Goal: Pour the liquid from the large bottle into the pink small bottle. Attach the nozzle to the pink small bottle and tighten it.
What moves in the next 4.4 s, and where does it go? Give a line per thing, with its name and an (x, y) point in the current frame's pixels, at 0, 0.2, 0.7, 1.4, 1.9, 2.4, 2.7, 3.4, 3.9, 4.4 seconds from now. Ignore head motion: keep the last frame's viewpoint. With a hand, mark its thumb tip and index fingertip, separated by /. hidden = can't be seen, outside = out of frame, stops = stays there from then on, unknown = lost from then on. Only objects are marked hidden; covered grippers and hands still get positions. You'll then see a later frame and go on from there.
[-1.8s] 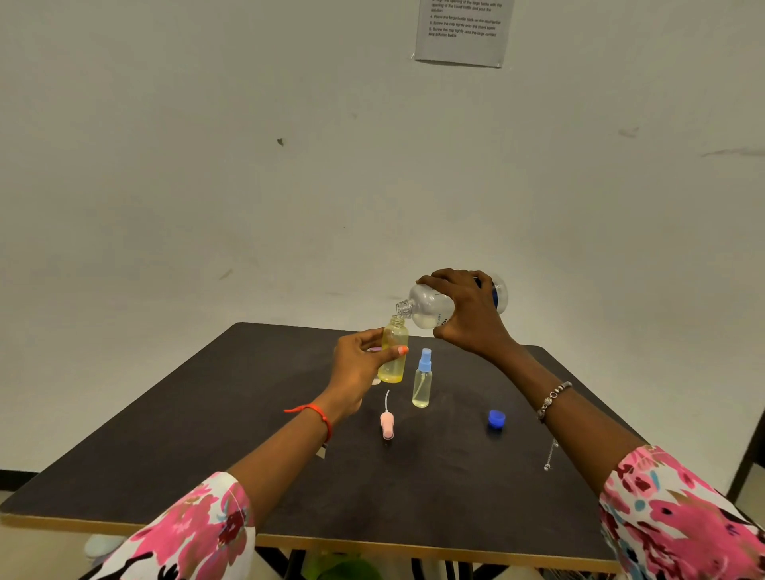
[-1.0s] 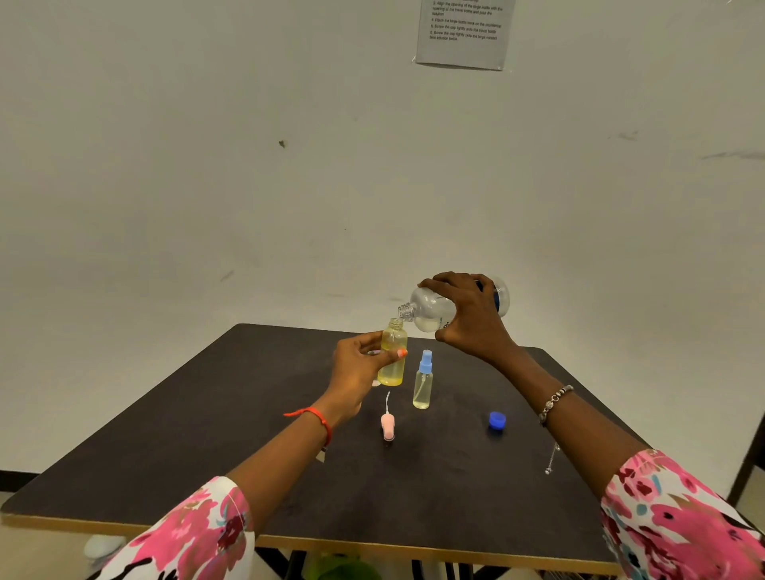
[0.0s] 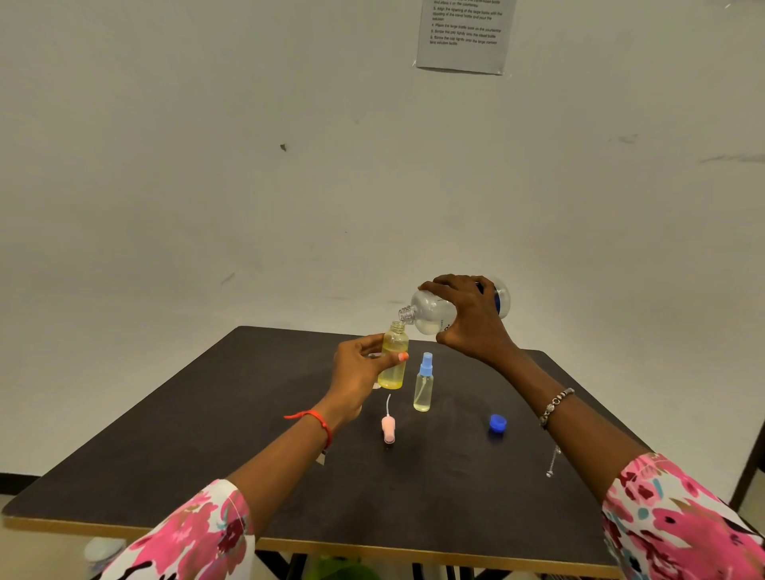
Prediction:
large clear bottle with blue label: (457, 306) (457, 307) (459, 306) (461, 308) (460, 309) (461, 310) (461, 311) (461, 323) (481, 364) (480, 372)
small yellowish spray bottle: (394, 356) (395, 358) (397, 358) (398, 360) (397, 361) (398, 362) (398, 362) (402, 366) (393, 374) (389, 378)
left hand: (403, 355)/(389, 335) (404, 356)/(390, 336) (406, 357)/(392, 337) (408, 359)/(392, 339) (409, 360)/(391, 340) (409, 361)/(393, 341) (409, 362)/(395, 340) (413, 366)/(402, 347) (402, 374)/(390, 356) (397, 377)/(387, 361)
right hand: (434, 331)/(425, 289) (435, 332)/(424, 290) (436, 332)/(426, 290) (438, 332)/(427, 293) (439, 335)/(427, 294) (439, 336)/(427, 296) (440, 337)/(428, 296) (436, 339)/(442, 295) (465, 357)/(491, 342) (468, 356)/(504, 340)

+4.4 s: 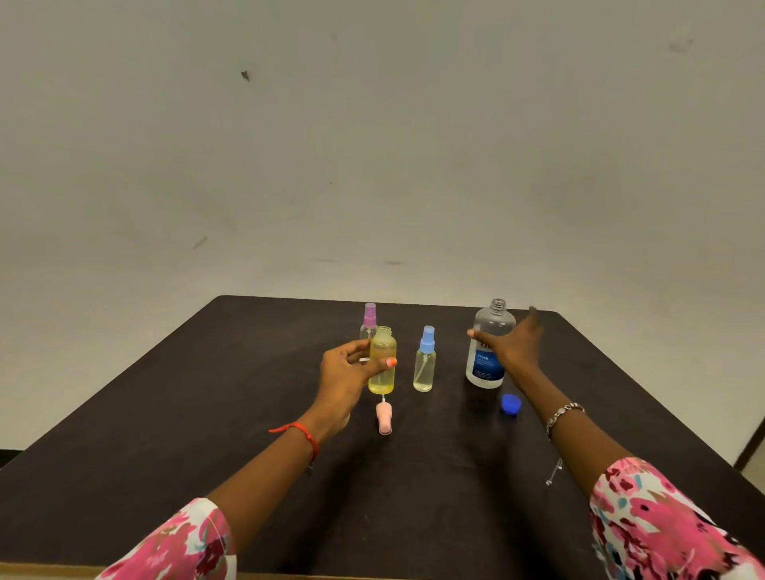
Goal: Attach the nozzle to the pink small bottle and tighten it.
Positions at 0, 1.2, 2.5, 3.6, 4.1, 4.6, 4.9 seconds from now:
pink spray nozzle with tube: (384, 416) (420, 236) (388, 304) (400, 311) (397, 309) (391, 311) (384, 311)
left hand: (392, 362)/(379, 341) (382, 356)/(364, 331) (398, 350)/(379, 327) (408, 354)/(393, 328) (405, 352)/(389, 327) (398, 353)/(387, 327) (391, 353)/(385, 327)
right hand: (477, 329)/(519, 308) (410, 241)/(409, 250) (371, 306)/(390, 308) (378, 320)/(409, 329) (382, 312)/(389, 317) (371, 317)/(400, 331) (363, 325)/(372, 325)

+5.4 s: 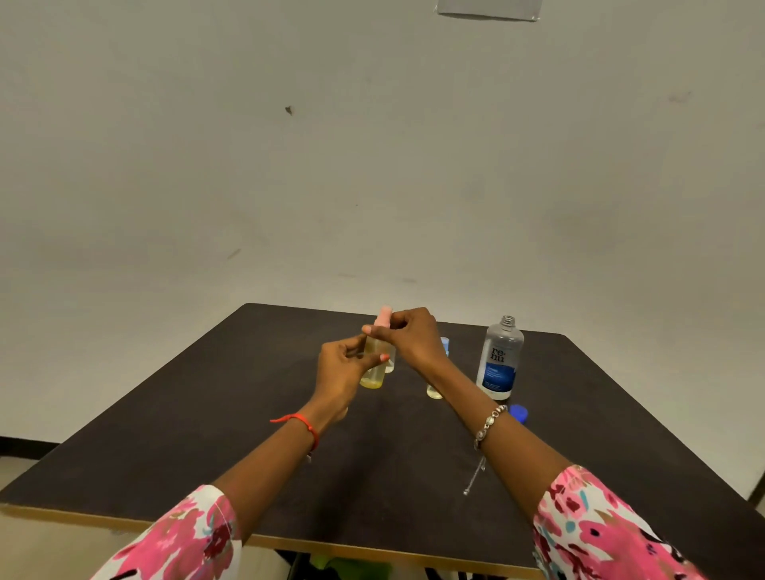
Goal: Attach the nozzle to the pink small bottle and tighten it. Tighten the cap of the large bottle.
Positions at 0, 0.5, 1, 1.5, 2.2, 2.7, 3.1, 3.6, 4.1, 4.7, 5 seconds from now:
small yellowish spray bottle: (374, 361) (343, 370) (333, 371) stops
pink spray nozzle with tube: (382, 321) (350, 337) (335, 339) stops
blue screw cap: (519, 414) (519, 414) (519, 414) (529, 385) (542, 346) (511, 313) stops
left hand: (386, 356)/(379, 336) (355, 403)/(320, 372) (347, 425)/(318, 391) (347, 421)/(312, 391) (520, 367)/(496, 335) (528, 343)/(506, 321) (519, 342)/(508, 322) stops
right hand: (363, 328)/(375, 334) (332, 349)/(345, 354) (319, 351)/(335, 357) (428, 375)/(438, 371) (542, 348)/(535, 335) (507, 320)/(506, 307) (499, 318)/(510, 318) (497, 317)/(507, 312) (502, 319)/(507, 315) (497, 318)/(513, 320) (504, 318)/(504, 311)

